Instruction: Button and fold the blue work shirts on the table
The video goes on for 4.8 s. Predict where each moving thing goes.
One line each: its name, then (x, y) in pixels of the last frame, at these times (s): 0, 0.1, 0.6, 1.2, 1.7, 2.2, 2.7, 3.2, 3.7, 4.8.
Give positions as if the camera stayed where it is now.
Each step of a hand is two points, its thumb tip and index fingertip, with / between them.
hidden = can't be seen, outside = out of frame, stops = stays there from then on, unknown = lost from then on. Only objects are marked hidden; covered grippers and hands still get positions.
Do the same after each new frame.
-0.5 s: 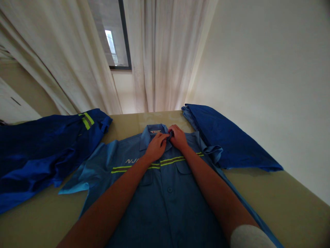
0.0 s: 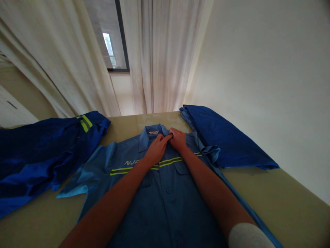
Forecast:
blue short-sleeved NJPC work shirt: (163, 187) (163, 187) (163, 188) (163, 189) (164, 189) (163, 190) (163, 190) (163, 192) (163, 201) (158, 206)
left hand: (165, 142)/(172, 135) (164, 141)/(171, 136) (169, 144)/(172, 143) (144, 133)/(144, 129) (142, 131)/(143, 129) (144, 134)/(144, 130) (144, 135)/(145, 131) (143, 136)/(147, 132) (157, 166)/(160, 159) (82, 178)/(82, 174)
right hand: (169, 136)/(169, 136) (168, 135)/(167, 135) (166, 131)/(167, 129) (164, 138)/(164, 133) (166, 138)/(166, 127) (161, 139)/(161, 129) (158, 137)/(159, 135) (158, 147)/(156, 144) (167, 139)/(166, 139) (137, 156)/(140, 152)

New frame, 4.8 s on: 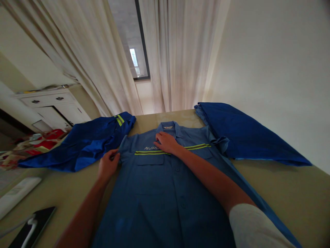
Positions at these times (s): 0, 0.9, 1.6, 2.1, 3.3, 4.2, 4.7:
blue short-sleeved NJPC work shirt: (170, 183) (174, 178) (177, 187) (179, 189) (174, 195) stops
left hand: (120, 153)/(119, 151) (154, 132)/(151, 129) (143, 134)/(147, 133) (153, 136)/(151, 142) (115, 148)/(112, 152) (112, 148)/(116, 146) (134, 149)/(139, 137)
right hand: (154, 143)/(157, 141) (179, 128)/(184, 127) (193, 137)/(189, 137) (209, 138)/(204, 135) (170, 156)/(170, 144) stops

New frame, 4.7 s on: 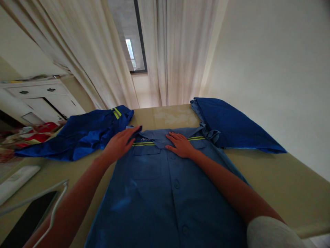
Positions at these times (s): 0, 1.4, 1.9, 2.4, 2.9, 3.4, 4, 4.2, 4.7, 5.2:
left hand: (131, 140)/(136, 128) (108, 134)/(109, 138) (111, 139)/(113, 137) (118, 129)/(120, 133) (118, 131)/(120, 130) (133, 146)/(135, 145) (127, 152)/(126, 148) (127, 154)/(128, 148) (147, 148)/(144, 138) (144, 147)/(142, 138)
right hand: (165, 147)/(166, 136) (158, 140)/(163, 137) (135, 142)/(134, 137) (133, 142)/(131, 138) (135, 143)/(131, 138) (145, 135)/(143, 132) (144, 135)/(147, 139) (145, 137)/(147, 139) (158, 111)/(160, 111) (209, 134)/(209, 135)

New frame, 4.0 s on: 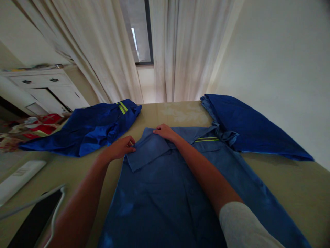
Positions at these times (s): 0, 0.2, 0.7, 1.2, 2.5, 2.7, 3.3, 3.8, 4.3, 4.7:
blue short-sleeved NJPC work shirt: (178, 182) (178, 182) (180, 184) (179, 186) (188, 178) (187, 179) (187, 179) (188, 179) (190, 178) (192, 177)
left hand: (136, 150)/(135, 146) (136, 151)/(136, 145) (157, 147)/(153, 135) (153, 145)/(150, 135) (213, 136)/(212, 136) (214, 132)/(213, 132) (216, 135)/(213, 135) (211, 137)/(218, 132) (216, 128)/(213, 124) (217, 126)/(220, 125)
right hand: (153, 132)/(156, 136) (154, 134)/(156, 137) (172, 107)/(173, 108) (225, 135)/(225, 136) (227, 139)/(228, 138) (249, 127)/(248, 129) (249, 127)/(255, 127) (237, 137)/(233, 131) (243, 134)/(241, 129) (245, 135)/(242, 128)

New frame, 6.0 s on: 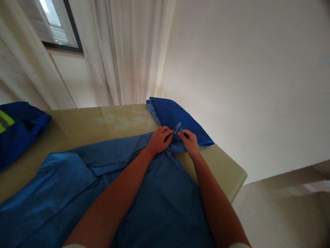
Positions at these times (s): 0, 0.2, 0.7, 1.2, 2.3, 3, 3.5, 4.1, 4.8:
blue short-sleeved NJPC work shirt: (139, 196) (139, 196) (140, 196) (138, 196) (130, 197) (130, 199) (130, 201) (127, 209) outside
left hand: (170, 136)/(175, 133) (169, 136)/(174, 134) (170, 134)/(171, 131) (164, 131)/(166, 129) (150, 137)/(147, 139) (146, 139)/(142, 141) (150, 136)/(145, 137) (140, 156)/(139, 154) unknown
right hand: (178, 133)/(178, 135) (179, 134)/(180, 129) (185, 129)/(183, 125) (179, 135)/(182, 126) (160, 160)/(152, 154) (169, 153)/(162, 148) (170, 149)/(165, 149) (150, 159)/(148, 147) (228, 228)/(225, 213)

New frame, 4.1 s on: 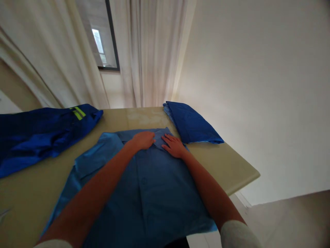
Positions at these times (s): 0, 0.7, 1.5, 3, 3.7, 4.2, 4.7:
blue short-sleeved NJPC work shirt: (144, 180) (136, 197) (139, 179) (140, 206) (140, 191) (142, 203) (168, 191)
left hand: (156, 141)/(155, 141) outside outside outside (68, 176)/(68, 170) (102, 183)/(101, 177) (143, 164)/(142, 163)
right hand: (163, 146)/(162, 138) (221, 198)/(223, 192) (222, 171)/(219, 172) (217, 198)/(226, 200) (187, 155)/(190, 155) (169, 168)/(164, 157) (223, 172)/(222, 165)

